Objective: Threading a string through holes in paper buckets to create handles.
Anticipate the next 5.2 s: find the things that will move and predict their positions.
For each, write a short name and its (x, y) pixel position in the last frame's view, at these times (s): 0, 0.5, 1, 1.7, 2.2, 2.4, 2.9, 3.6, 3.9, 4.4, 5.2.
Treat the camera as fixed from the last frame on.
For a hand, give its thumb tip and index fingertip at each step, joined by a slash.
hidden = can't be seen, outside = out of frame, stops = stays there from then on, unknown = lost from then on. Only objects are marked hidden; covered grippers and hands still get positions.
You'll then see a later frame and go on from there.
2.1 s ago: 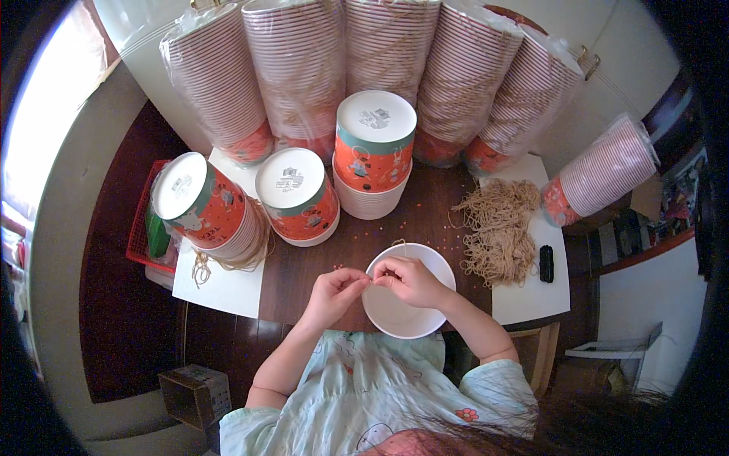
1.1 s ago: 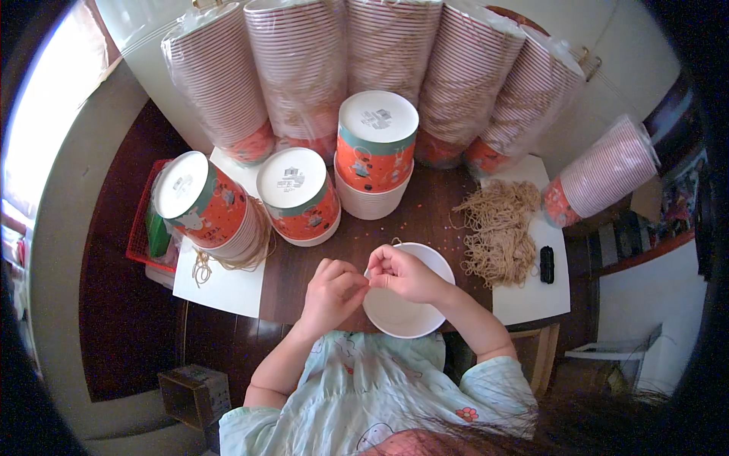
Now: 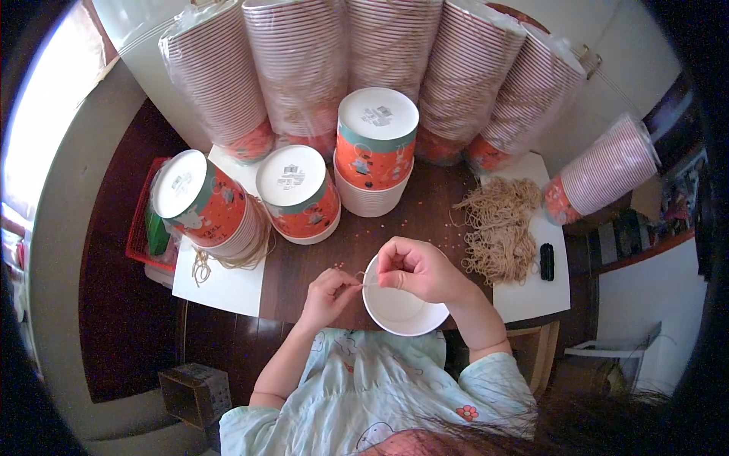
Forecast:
orange paper bucket: (407, 292) (407, 291) (409, 289) (411, 289) (433, 253) (418, 240) (402, 255) (398, 253) stops
piece of tan twine: (370, 285) (372, 281) (387, 286) (491, 319) (459, 300) (417, 267) (431, 308) (431, 305) stops
left hand: (358, 288)/(354, 284) (356, 286)/(355, 282) (358, 288)/(359, 284) (432, 263)/(447, 251) (395, 236)/(388, 231) (375, 264)/(366, 263) (365, 278)/(356, 272) (362, 277)/(357, 265) stops
right hand: (379, 283)/(382, 271) (378, 278)/(384, 264) (410, 289)/(406, 269) (551, 366)/(551, 361) (467, 273)/(464, 261) (411, 270)/(410, 261) (391, 278)/(394, 265) (376, 276)/(377, 265) (359, 270)/(362, 261) stops

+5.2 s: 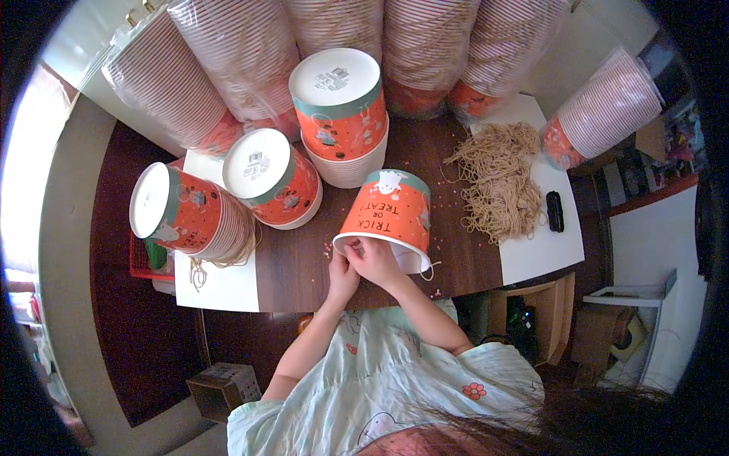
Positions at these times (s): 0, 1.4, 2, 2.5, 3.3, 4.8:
orange paper bucket: (386, 220) (396, 196) (398, 212) (410, 236) stops
piece of tan twine: (429, 271) (442, 222) (433, 216) (441, 226) (436, 231) (435, 233)
left hand: (356, 254)/(354, 238) (361, 247)/(359, 234) (372, 260)/(372, 254) (352, 276)/(353, 278) (375, 257)/(378, 253) (367, 263)/(364, 260)
right hand: (347, 248)/(349, 235) (367, 249)/(376, 238) (380, 262)/(382, 252) (370, 277)/(378, 265) (393, 274)/(392, 264) (380, 290)/(381, 280)

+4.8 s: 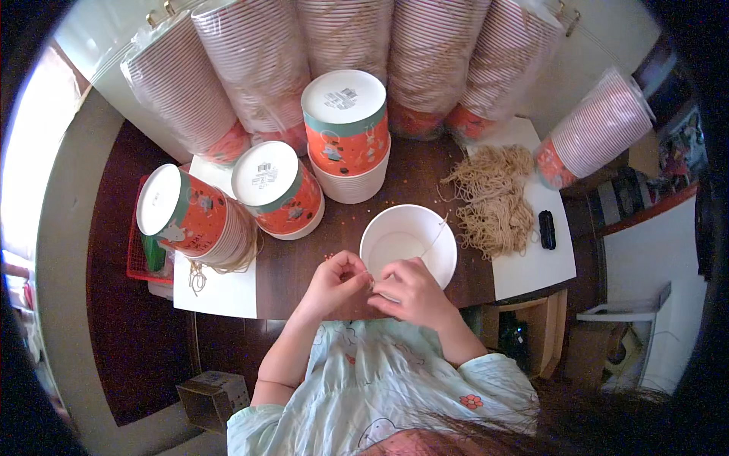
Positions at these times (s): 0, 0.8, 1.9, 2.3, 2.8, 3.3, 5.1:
left hand: (366, 274)/(363, 271) (354, 288)/(351, 280) (357, 280)/(357, 275) (363, 280)/(364, 274) (365, 279)/(364, 279) (362, 279)/(364, 280) (368, 280)/(368, 278)
right hand: (377, 299)/(379, 289) (380, 280)/(382, 276) (378, 280)/(381, 276) (377, 281)/(380, 276) (377, 280)/(380, 275) (375, 291)/(374, 275) (381, 275)/(382, 273)

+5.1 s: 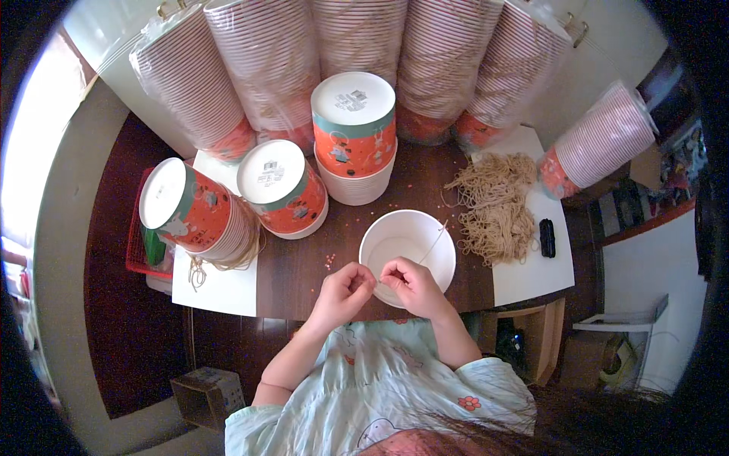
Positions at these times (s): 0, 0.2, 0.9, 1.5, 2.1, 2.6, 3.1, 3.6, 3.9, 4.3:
orange paper bucket: (407, 255) (407, 255) (407, 255) (407, 255) (407, 255) (401, 258) (403, 258) (403, 270) (300, 211) (129, 187)
piece of tan twine: (428, 252) (429, 252) (426, 253) (427, 249) (407, 275) (404, 277) (409, 274) (437, 279) (381, 322) (198, 271)
left hand: (371, 282)/(371, 280) (371, 278)/(371, 277) (369, 278)/(369, 276) (376, 287)/(369, 282) (365, 294)/(363, 285) (359, 293)/(357, 286) (358, 290)/(358, 286) (367, 279)/(362, 288) (270, 280)/(271, 279) (146, 235)/(136, 234)
right hand: (384, 277)/(385, 275) (384, 277)/(385, 275) (385, 281)/(386, 279) (381, 275)/(386, 265) (426, 263)/(432, 255) (424, 266)/(429, 260) (431, 263)/(438, 257) (405, 313)/(411, 308) (366, 371)/(353, 368) (225, 283)/(216, 276)

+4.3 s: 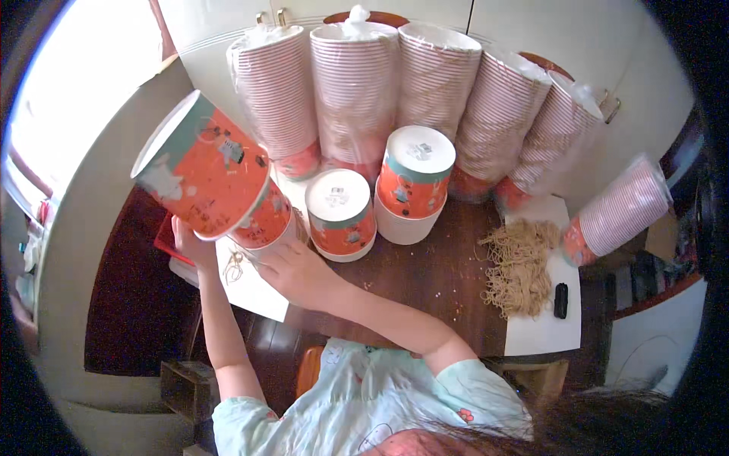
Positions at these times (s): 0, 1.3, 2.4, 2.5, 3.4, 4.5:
orange paper bucket: (205, 165) (245, 198) stops
orange paper bucket: (341, 212) (337, 211) (361, 181) (386, 184) (490, 220) (472, 212)
orange paper bucket: hidden hidden (314, 227) (303, 211) (389, 282) (415, 295)
left hand: (203, 214)/(194, 211) (242, 211)/(230, 197) (309, 236)/(311, 234) (306, 238)/(309, 237) (335, 288)/(338, 291) (375, 272)/(376, 279)
right hand: (276, 277)/(269, 270) (343, 225)/(348, 215) (392, 223)/(404, 213) (425, 231)/(444, 222) (494, 230)/(503, 228) (465, 290)/(449, 254)

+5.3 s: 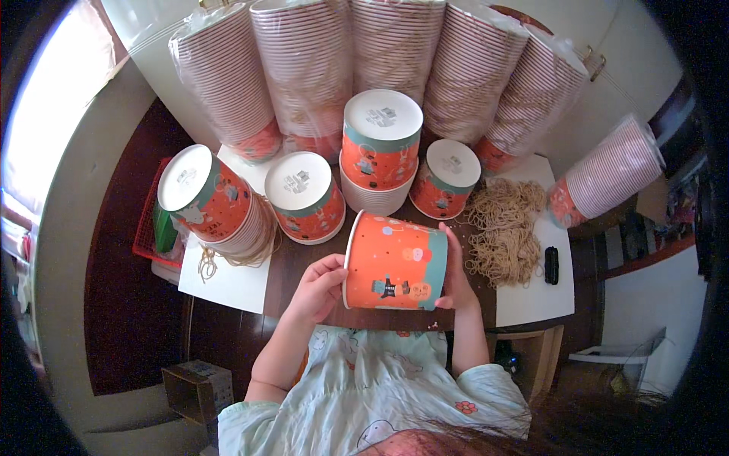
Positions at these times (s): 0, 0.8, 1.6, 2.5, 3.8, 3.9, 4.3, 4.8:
orange paper bucket: (394, 262) (399, 251) (408, 283) (383, 337) (388, 303) (393, 299) (404, 295) (415, 286)
left hand: (343, 270)/(352, 264) (363, 297)/(369, 289) (364, 286)/(362, 266) (376, 295)/(373, 285) (354, 274)/(352, 267) (357, 275)/(353, 268) (367, 278)/(361, 273) (368, 272)/(363, 260)
right hand: (435, 306)/(449, 225) (457, 257)/(425, 246) (481, 285)/(433, 252) (405, 293)/(396, 284) (455, 233)/(455, 231) (463, 227)/(463, 225) (466, 224)/(468, 224) (454, 246)/(455, 240)

